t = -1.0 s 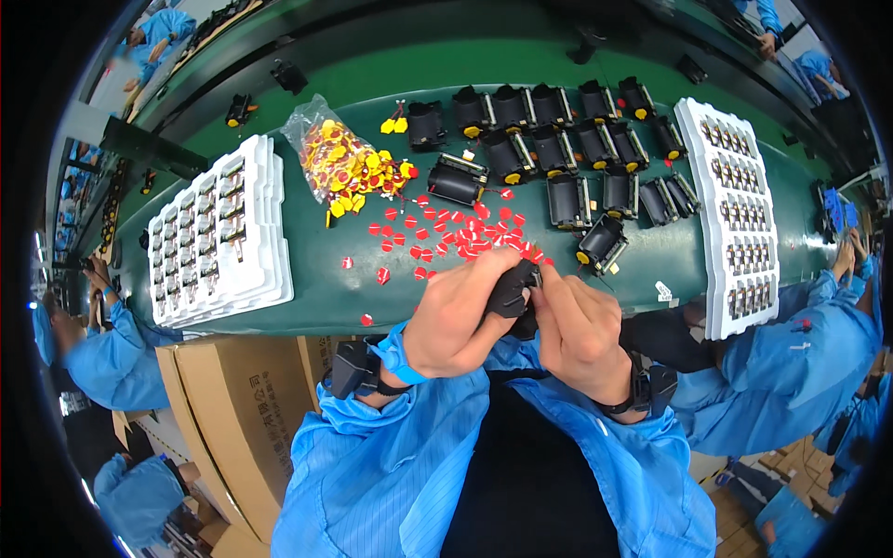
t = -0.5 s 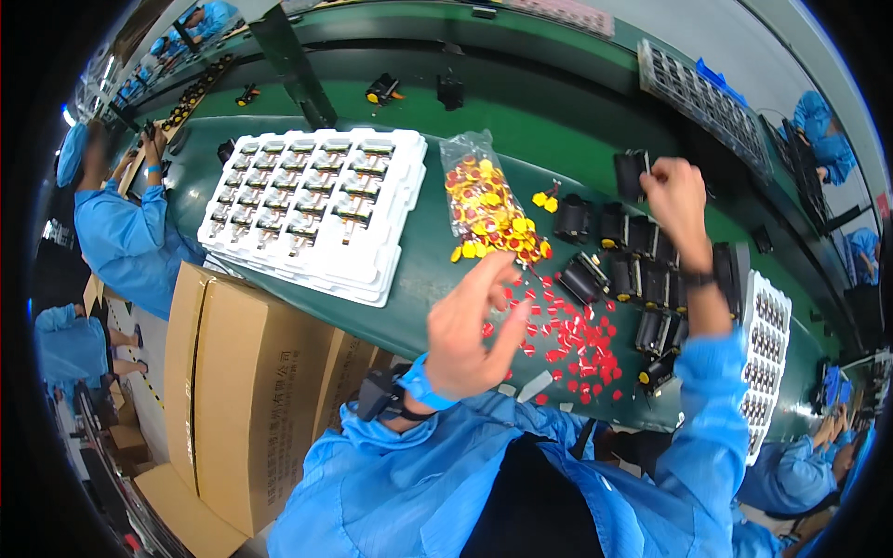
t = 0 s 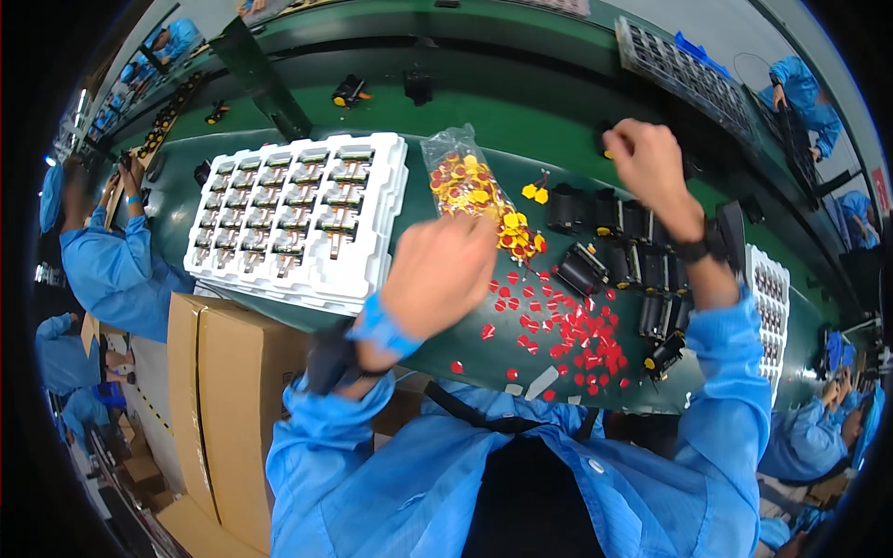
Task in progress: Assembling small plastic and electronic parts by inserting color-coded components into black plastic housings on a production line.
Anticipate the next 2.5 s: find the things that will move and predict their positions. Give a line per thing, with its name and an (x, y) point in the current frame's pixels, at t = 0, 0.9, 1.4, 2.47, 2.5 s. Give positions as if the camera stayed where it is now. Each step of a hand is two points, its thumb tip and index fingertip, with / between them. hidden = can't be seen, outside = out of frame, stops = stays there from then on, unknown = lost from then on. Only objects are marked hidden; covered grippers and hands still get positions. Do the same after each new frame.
black plastic housing with yellow disc: (610, 141) (637, 160) stops
small yellow disc component: (529, 191) (531, 196) (575, 387) (695, 401) (696, 400)
left hand: (488, 245)/(480, 241) (530, 179)/(518, 167) (571, 399)/(577, 389) (607, 336)/(612, 328) (603, 332)/(606, 324)
right hand: (610, 138)/(617, 144) (615, 386)/(615, 380) (585, 398)/(588, 382) (699, 406)/(685, 412) (704, 406)/(689, 411)

